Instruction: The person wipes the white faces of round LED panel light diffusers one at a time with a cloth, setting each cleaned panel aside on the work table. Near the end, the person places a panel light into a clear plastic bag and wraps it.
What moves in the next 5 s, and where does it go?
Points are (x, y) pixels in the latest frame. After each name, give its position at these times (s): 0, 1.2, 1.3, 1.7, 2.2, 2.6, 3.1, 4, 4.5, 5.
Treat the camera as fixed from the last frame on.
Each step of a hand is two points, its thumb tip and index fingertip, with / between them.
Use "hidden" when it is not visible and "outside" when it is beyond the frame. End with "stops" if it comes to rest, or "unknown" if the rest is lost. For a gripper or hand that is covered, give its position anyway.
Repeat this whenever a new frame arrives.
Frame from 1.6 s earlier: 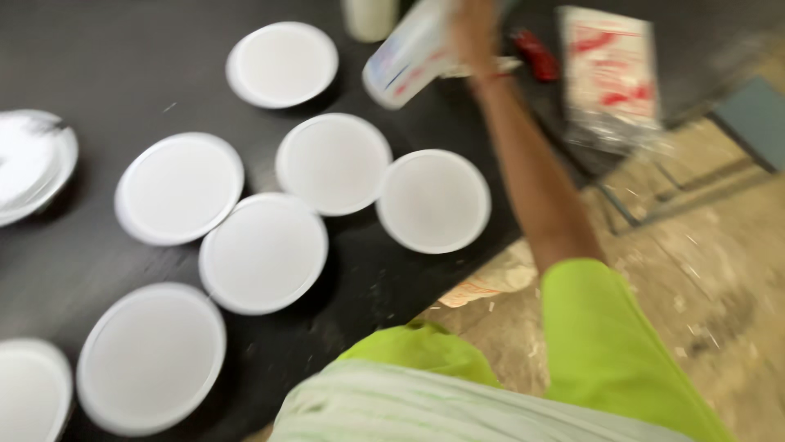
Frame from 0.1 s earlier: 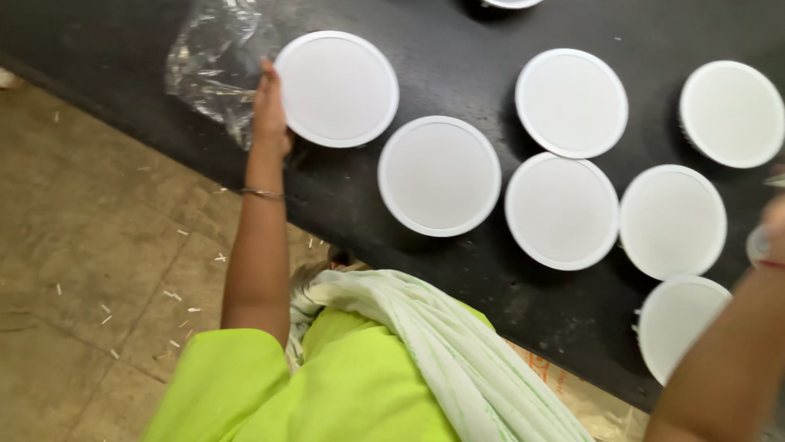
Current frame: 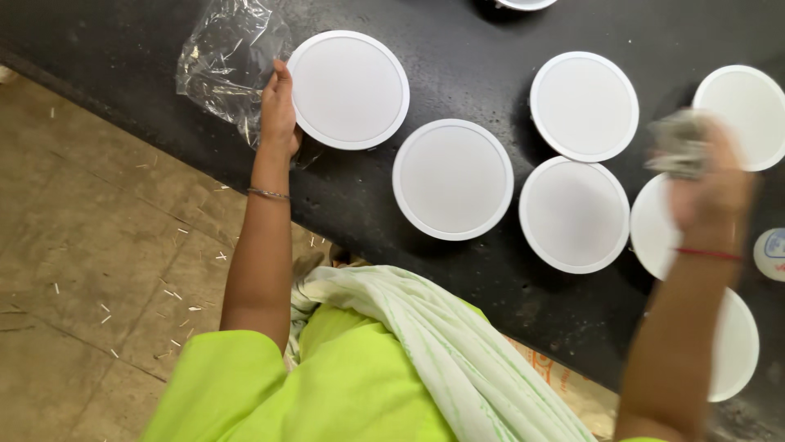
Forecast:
round white LED panel light: (347, 90) (339, 80) (336, 79) (332, 79) (327, 73) (326, 73) (329, 74) (440, 58) stops
small white wiping cloth: (678, 145) hidden hidden (354, 29) (326, 140) (293, 104) (370, 115) (481, 210) (429, 204) (437, 139)
left hand: (275, 56)/(302, 54) (294, 69)/(311, 56) (294, 71)/(312, 57) (295, 70)/(315, 57) (247, 63)/(312, 51) (252, 66)/(310, 50) (279, 67)/(307, 54) (388, 59)/(398, 45) (410, 162)/(422, 148) (409, 174)/(423, 152)
right hand: (706, 140)/(686, 120) (355, 109)/(326, 74) (351, 104)/(319, 66) (387, 80)/(364, 33) (370, 154)/(332, 141) (338, 126)/(306, 109) (394, 139)/(375, 116) (486, 222)/(489, 199) (442, 229)/(435, 210) (450, 166)/(446, 145)

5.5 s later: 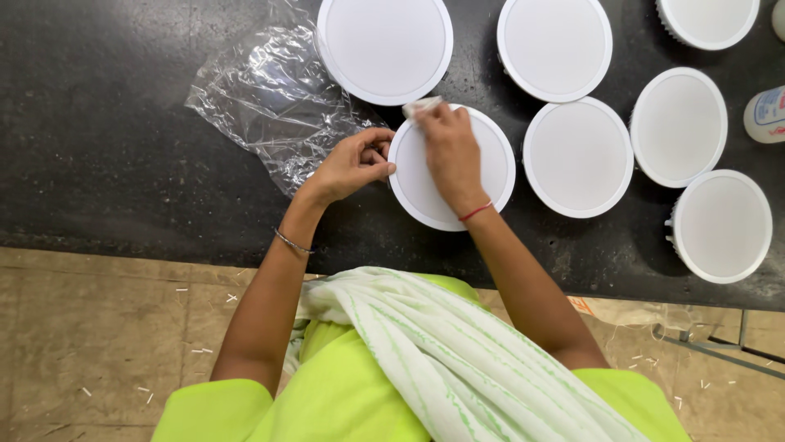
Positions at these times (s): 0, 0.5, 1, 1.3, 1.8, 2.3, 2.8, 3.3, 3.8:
round white LED panel light: (451, 167) (450, 167) (451, 168) (449, 157) (422, 157) stops
small white wiping cloth: (422, 109) (449, 100) (404, 215) (414, 214) (473, 176) (476, 143) (472, 136) (472, 128) (440, 237)
left hand: (395, 169)/(400, 142) (394, 157)/(402, 140) (396, 157)/(401, 142) (389, 163)/(391, 137) (372, 162)/(367, 119) (373, 164)/(369, 121) (374, 166)/(369, 120) stops
right hand: (443, 127)/(430, 110) (450, 120)/(435, 105) (425, 233)/(400, 218) (433, 237)/(416, 219) (480, 194)/(467, 180) (485, 167)/(473, 156) (486, 156)/(472, 146) (485, 149)/(471, 138) (455, 246)/(440, 233)

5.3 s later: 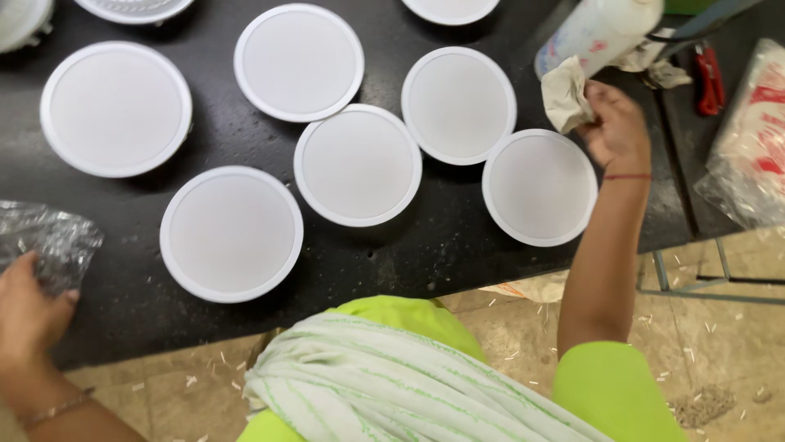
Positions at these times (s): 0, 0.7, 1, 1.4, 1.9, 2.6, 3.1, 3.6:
round white LED panel light: (116, 108) (116, 108) (116, 108) (116, 108) (56, 91) (104, 239) (102, 252) (74, 241)
small white wiping cloth: (565, 95) (496, 130) (496, 130) (496, 130) hidden hidden hidden hidden
clear plastic bag: (47, 243) outside outside outside outside outside outside outside
left hand: (83, 283)/(44, 257) (57, 257)/(58, 261) (73, 276)/(61, 265) outside outside (49, 232)/(28, 178) (120, 234)/(90, 181) (159, 266)/(143, 204)
right hand: (601, 92)/(599, 83) (214, 256)/(185, 260) (123, 303)/(59, 275) (150, 197)/(116, 167) (133, 70)/(126, 68) (170, 164)/(162, 164) (170, 182)/(163, 183) (151, 190)/(152, 180)

